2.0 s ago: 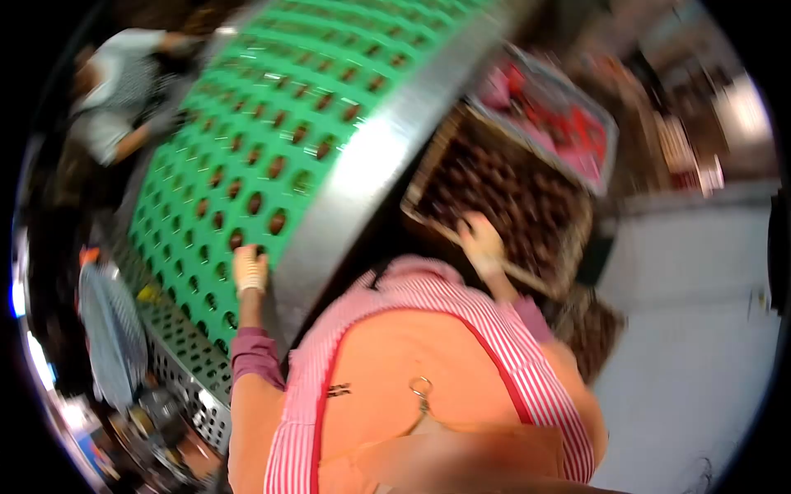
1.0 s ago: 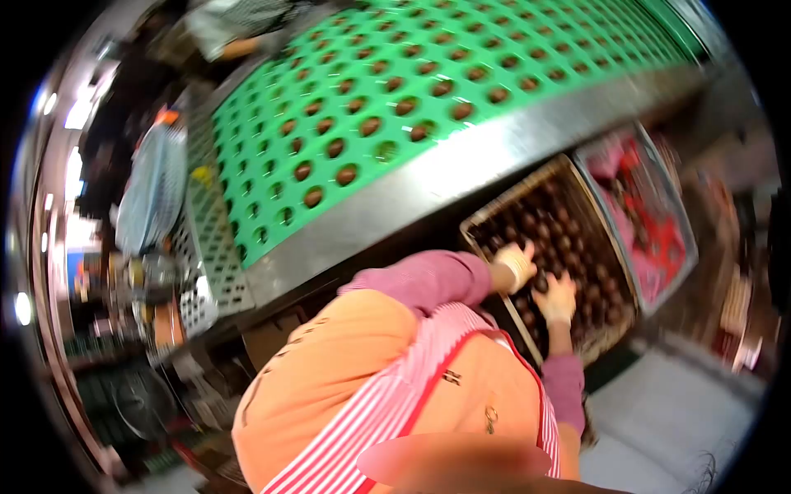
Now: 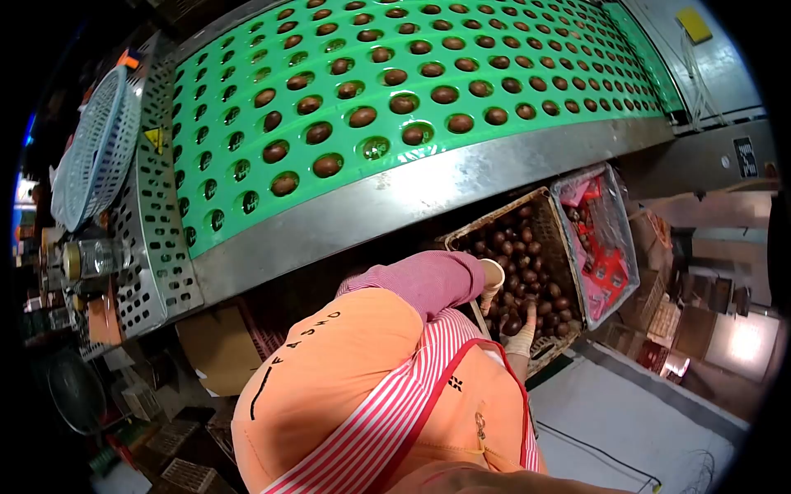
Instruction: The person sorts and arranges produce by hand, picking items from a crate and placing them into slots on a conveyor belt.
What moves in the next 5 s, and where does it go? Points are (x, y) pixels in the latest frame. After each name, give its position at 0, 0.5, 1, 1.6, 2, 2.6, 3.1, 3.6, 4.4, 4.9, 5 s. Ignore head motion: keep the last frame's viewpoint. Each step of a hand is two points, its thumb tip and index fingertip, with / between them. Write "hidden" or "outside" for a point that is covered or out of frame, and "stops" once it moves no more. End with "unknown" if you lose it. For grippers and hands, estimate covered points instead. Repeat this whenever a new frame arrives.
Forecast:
handful of dark brown fruit: (492, 296) (427, 215) (236, 190) (201, 160) (195, 161) hidden hidden hidden hidden hidden hidden
handful of dark brown fruit: (513, 324) (499, 210) (389, 130) (224, 140) (218, 116) hidden hidden hidden hidden hidden hidden
handful of dark brown fruit: hidden hidden hidden hidden hidden hidden hidden hidden (508, 273) (514, 293) (515, 295)
left hand: (476, 316)/(481, 303) (426, 243)/(431, 214) (246, 195)/(236, 183) (205, 146)/(207, 148) (198, 149)/(202, 147) (262, 148)/(248, 129) (498, 233)/(512, 208) (499, 254)/(500, 247) (494, 251)/(497, 246) (478, 273)/(484, 257) (485, 279)/(486, 263)
right hand: (533, 304)/(523, 301) (484, 214)/(499, 198) (387, 143)/(381, 122) (225, 147)/(215, 128) (212, 110)/(210, 104) (341, 182)/(342, 169) (490, 276)/(493, 266) (512, 254)/(525, 242) (500, 275)/(505, 262) (512, 286)/(505, 277) (514, 287)/(506, 277)

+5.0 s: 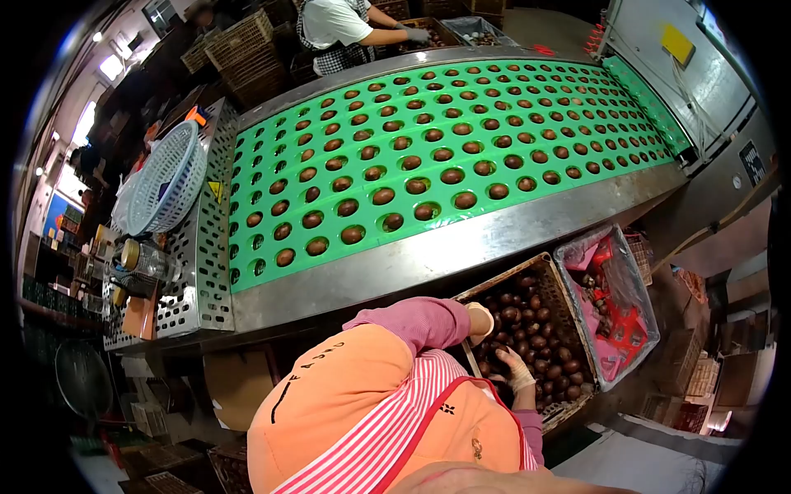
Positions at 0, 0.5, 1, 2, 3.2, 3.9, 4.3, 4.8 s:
handful of dark brown fruit: hidden hidden (490, 324) (255, 252) (255, 257) (230, 260) (237, 249) hidden
handful of dark brown fruit: (501, 362) (491, 354) (503, 361) (284, 233) (249, 181) (250, 237) (340, 233) hidden
left hand: (468, 345)/(474, 332) (467, 337)/(470, 331) (488, 340)/(501, 325) (261, 255)/(252, 242) (260, 259)/(254, 250) (234, 256)/(227, 253) (247, 250)/(240, 240) (264, 246)/(266, 233)
right hand: (497, 353)/(495, 346) (483, 356)/(493, 342) (504, 350)/(510, 341) (282, 223)/(288, 218) (250, 186)/(242, 179) (254, 247)/(248, 234) (340, 241)/(338, 228) (341, 254)/(339, 246)

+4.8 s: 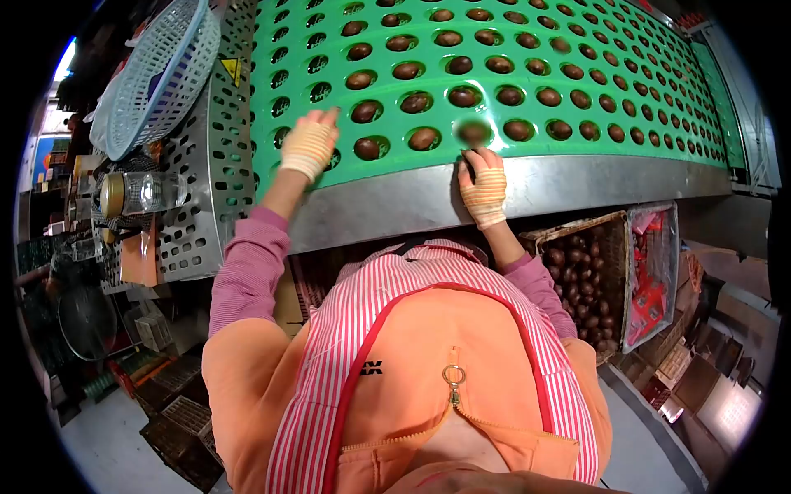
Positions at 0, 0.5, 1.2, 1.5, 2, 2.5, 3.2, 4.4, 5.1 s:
double handful of dark brown fruit: hidden hidden hidden hidden (557, 294) (551, 292) (595, 281) (472, 66) hidden
left hand: (333, 133)/(335, 113) (429, 117)/(444, 100) (568, 204)/(584, 171) (550, 292)/(575, 269) (538, 298)/(566, 272) (535, 299)/(560, 269) (588, 302)/(610, 268) (461, 53)/(468, 34) (380, 169)/(368, 153)
right hand: (463, 163)/(466, 153) (441, 144)/(458, 125) (548, 329)/(575, 314) (539, 324)/(567, 301) (564, 301)/(565, 288) (574, 290)/(559, 281) (609, 278)/(600, 269) (489, 57)/(491, 33) (434, 134)/(432, 105)

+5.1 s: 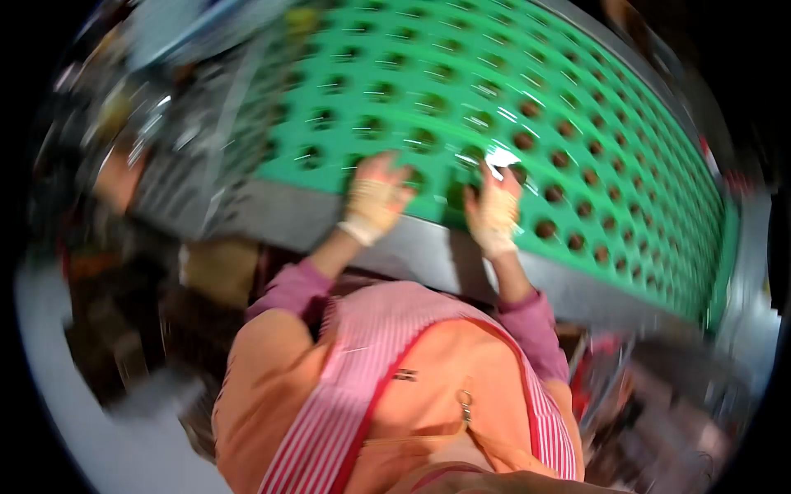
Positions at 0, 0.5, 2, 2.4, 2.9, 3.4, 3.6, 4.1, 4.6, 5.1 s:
double handful of dark brown fruit: hidden hidden hidden hidden (554, 365) (549, 361) (549, 363) (543, 385) (543, 222) (488, 133)
left hand: (406, 191)/(403, 170) (373, 212)/(362, 193) (546, 361)/(575, 361) (553, 349)/(576, 342) (555, 360)/(576, 351) (542, 375)/(566, 355) (539, 371)/(561, 356) (535, 399)/(560, 382) (537, 254)/(561, 198) (486, 111)/(482, 101)
right hand: (473, 188)/(486, 163) (501, 159)/(523, 140) (531, 395)/(544, 399) (552, 376)/(547, 382) (557, 378)/(548, 373) (559, 371)/(542, 355) (563, 372)/(552, 357) (559, 388)/(551, 369) (552, 222)/(539, 193) (519, 144)/(518, 143)

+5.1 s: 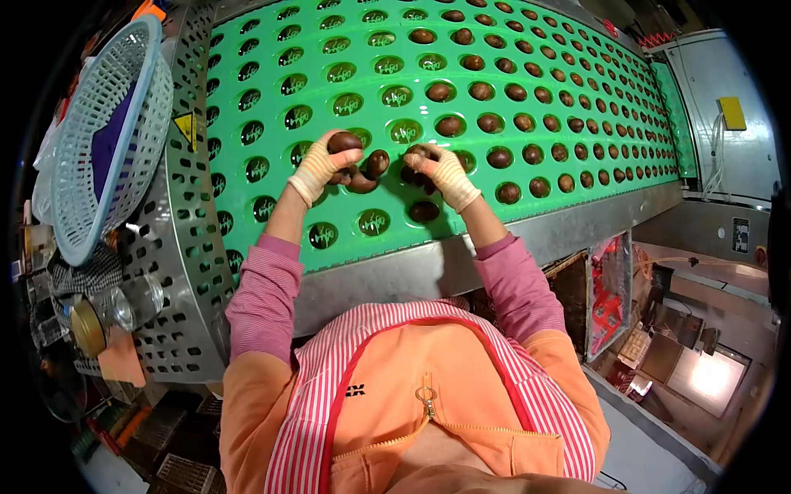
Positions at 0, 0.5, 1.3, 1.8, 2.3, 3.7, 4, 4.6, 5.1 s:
double handful of dark brown fruit: (374, 165) (368, 91) (314, 196) (354, 140) hidden hidden hidden hidden hidden
double handful of dark brown fruit: hidden hidden hidden hidden hidden (528, 316) (527, 321) (528, 318) (563, 318)
left hand: (359, 151)/(352, 138) (363, 94)/(344, 76) (325, 199)/(312, 180) (365, 141)/(365, 134) (424, 177)/(423, 162) (514, 318)/(531, 291) (511, 332)/(528, 300) (523, 334)/(535, 296) (561, 329)/(574, 300)
right hand: (407, 158)/(408, 152) (381, 89)/(387, 74) (392, 228)/(395, 200) (490, 272)/(495, 260) (519, 315)/(526, 306) (543, 321)/(530, 317) (548, 320)/(535, 310) (546, 312)/(526, 305) (579, 312)/(560, 301)

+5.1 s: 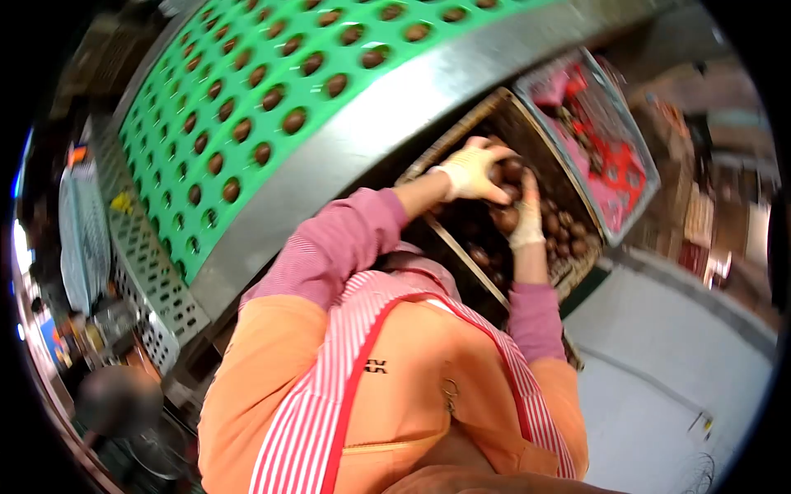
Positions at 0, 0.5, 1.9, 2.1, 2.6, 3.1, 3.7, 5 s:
double handful of dark brown fruit: (507, 188) (247, 165) (166, 182) (172, 190) (152, 193) (195, 216) (157, 209) (154, 168)
dark brown oval fruit: hidden hidden (170, 213) (170, 213) (174, 227) (152, 249) (144, 222) hidden
left hand: (500, 203)/(510, 156) (249, 191)/(218, 148) (153, 193)/(146, 189) (165, 203)/(155, 197) (195, 219)/(176, 205) (157, 241)/(151, 242) (160, 206)/(144, 206) (185, 231)/(177, 221)
right hand: (529, 171)/(502, 167) (244, 134)/(249, 144) (169, 175)/(166, 156) (178, 199)/(168, 186) (154, 207)/(150, 187) (199, 227)/(189, 211) (146, 181)/(155, 195) (160, 174)/(153, 173)

